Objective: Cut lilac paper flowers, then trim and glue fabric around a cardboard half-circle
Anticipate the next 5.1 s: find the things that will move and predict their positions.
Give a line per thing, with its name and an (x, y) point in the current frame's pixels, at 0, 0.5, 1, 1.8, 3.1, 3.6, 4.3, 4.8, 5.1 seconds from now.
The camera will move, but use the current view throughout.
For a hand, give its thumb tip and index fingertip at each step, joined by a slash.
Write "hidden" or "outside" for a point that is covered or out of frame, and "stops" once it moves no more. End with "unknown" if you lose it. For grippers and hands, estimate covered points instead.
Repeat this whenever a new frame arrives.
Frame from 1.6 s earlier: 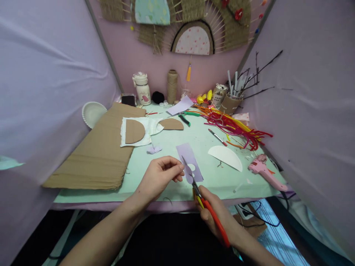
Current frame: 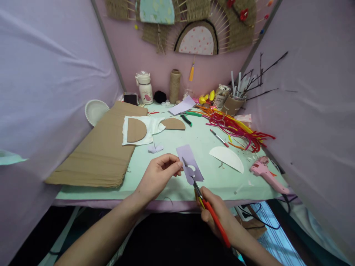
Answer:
lilac paper strip: (190, 161) (187, 167) (190, 165) (190, 167) (184, 169) (184, 170) (183, 171) stops
left hand: (183, 162)/(182, 166) (181, 168)/(182, 172) (185, 166)/(184, 167) (179, 161)/(177, 164) (182, 165)/(180, 170) (181, 165)/(181, 170) (179, 166)/(178, 172) stops
right hand: (195, 211)/(206, 208) (195, 215)/(210, 209) (196, 208)/(210, 208) (201, 209)/(212, 209) (205, 218)/(212, 209) (203, 215)/(213, 209) (200, 217)/(215, 210) stops

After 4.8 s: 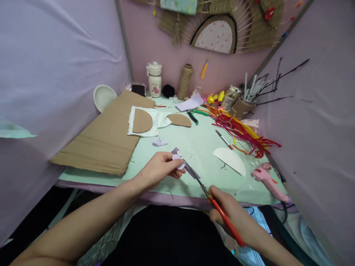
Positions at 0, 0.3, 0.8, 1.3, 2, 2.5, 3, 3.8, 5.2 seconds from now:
scissors with red and yellow handles: (209, 196) (209, 196) (209, 192) (203, 153) (203, 148) stops
lilac paper strip: (189, 167) (189, 167) (189, 172) (175, 159) (175, 159) (175, 159) (175, 159) (175, 159) (179, 163)
lilac paper flower: hidden hidden (177, 159) (180, 150) (189, 158) (189, 158) (190, 159) (190, 157) (158, 144)
left hand: (186, 160)/(185, 167) (185, 160)/(185, 167) (184, 156)/(184, 162) (178, 148)/(187, 147) (187, 154)/(195, 152) (187, 154)/(195, 153) (187, 156)/(195, 154) (188, 157)/(186, 157) (172, 171)/(179, 169)
right hand: (201, 212)/(217, 207) (201, 212)/(217, 207) (207, 202)/(217, 199) (204, 157)/(206, 156) (192, 163)/(188, 150) (192, 164)/(189, 149) (192, 163)/(190, 148) (191, 156)/(191, 150) (183, 130)/(182, 128)

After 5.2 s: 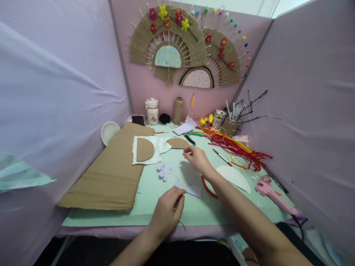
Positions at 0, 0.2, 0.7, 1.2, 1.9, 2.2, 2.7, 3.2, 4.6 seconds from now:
scissors with red and yellow handles: (206, 183) (206, 183) (206, 183) (206, 183) (215, 173) (214, 173) (231, 198) (235, 201) (231, 206)
lilac paper strip: (189, 188) (188, 184) (188, 184) (186, 181) (196, 162) (194, 159) (209, 160) (219, 164) (219, 167)
left hand: (182, 198)/(189, 194) (183, 196)/(189, 193) (202, 215)/(198, 192) (197, 207)/(196, 195) (193, 169)/(187, 172) (192, 168)/(186, 169) (203, 169)/(196, 169) (209, 174)/(207, 173) (205, 172)/(204, 178)
right hand: (185, 153)/(184, 152) (198, 143)/(198, 142) (193, 132)/(194, 130) (194, 186)/(192, 183) (210, 178)/(213, 177) (212, 179)/(214, 181) (216, 213)/(218, 206) (216, 214)/(218, 210) (219, 220)/(225, 220)

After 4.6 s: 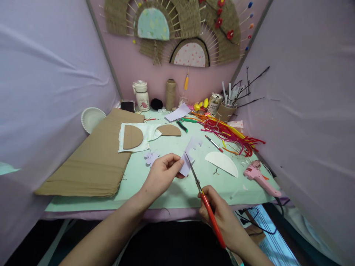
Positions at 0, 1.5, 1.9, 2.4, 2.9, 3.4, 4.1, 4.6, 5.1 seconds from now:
scissors with red and yellow handles: (202, 195) (203, 198) (205, 201) (208, 206) (205, 201) (207, 203) (208, 206) (209, 206) (210, 209)
lilac paper strip: (190, 154) (198, 164) (199, 170) (194, 176) (195, 169) (195, 173) hidden hidden hidden
left hand: (185, 160)/(185, 165) (188, 164)/(189, 169) (188, 166)/(187, 173) (186, 171)/(183, 177) (188, 166)/(188, 173) (188, 170)/(187, 177) (185, 167)/(187, 179) (186, 168)/(188, 181) (183, 167)/(184, 183)
right hand: (198, 205)/(204, 205) (199, 212)/(206, 209) (202, 215)/(210, 213) (203, 221)/(214, 220) (201, 217)/(206, 212) (206, 219)/(212, 215) (207, 224)/(211, 219) (208, 227)/(214, 220) (214, 232)/(216, 223)

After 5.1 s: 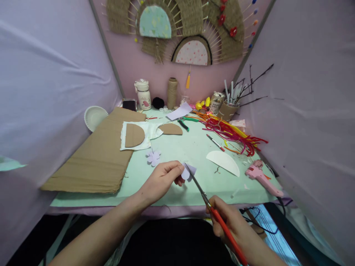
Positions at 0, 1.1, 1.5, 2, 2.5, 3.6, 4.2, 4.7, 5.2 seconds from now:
scissors with red and yellow handles: (210, 207) (210, 204) (206, 185) (193, 167) (195, 171) stops
small lilac paper flower: (187, 172) (190, 173) (187, 167) (179, 162) (182, 163) (177, 155) (179, 150) (182, 140) (180, 134)
left hand: (184, 165)/(184, 181) (189, 168)/(190, 180) (185, 163)/(187, 174) (180, 159)/(181, 168) (180, 160)/(186, 162) (178, 155)/(176, 158) (179, 151)/(176, 155) (178, 146)/(179, 147) (179, 146)/(179, 147)
right hand: (214, 230)/(216, 220) (212, 227)/(217, 218) (200, 190)/(208, 193) (197, 170)/(195, 172) (188, 164)/(186, 167) (188, 155)/(186, 159) (189, 142)/(185, 149) (186, 138)/(185, 141) (189, 102)/(191, 102)

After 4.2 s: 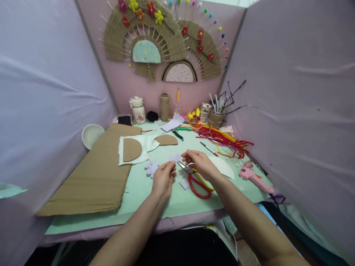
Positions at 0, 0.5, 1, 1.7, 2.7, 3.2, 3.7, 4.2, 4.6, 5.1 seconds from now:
small lilac paper flower: (176, 159) (179, 150) (176, 144) hidden hidden hidden hidden hidden hidden hidden
lilac paper sheet: (173, 123) (173, 123) (170, 121) (174, 154) (176, 153) (179, 157) (179, 159) (178, 161) (161, 156) (163, 157)
left hand: (177, 160)/(174, 164) (176, 155)/(176, 156) (176, 155)/(177, 156) (179, 158)/(179, 156) (184, 171)/(180, 160) (186, 175)/(185, 170) (182, 176)/(182, 175) (184, 176)/(183, 170) (174, 166)/(172, 165) (170, 160)/(168, 159)
right hand: (185, 151)/(182, 158) (181, 147)/(181, 150) (181, 115)/(183, 114) (187, 170)/(187, 167) (188, 173)/(194, 170) (185, 174)/(187, 179) (189, 171)/(188, 180) (191, 172)/(190, 180) (200, 177)/(201, 176) (203, 181)/(204, 180)

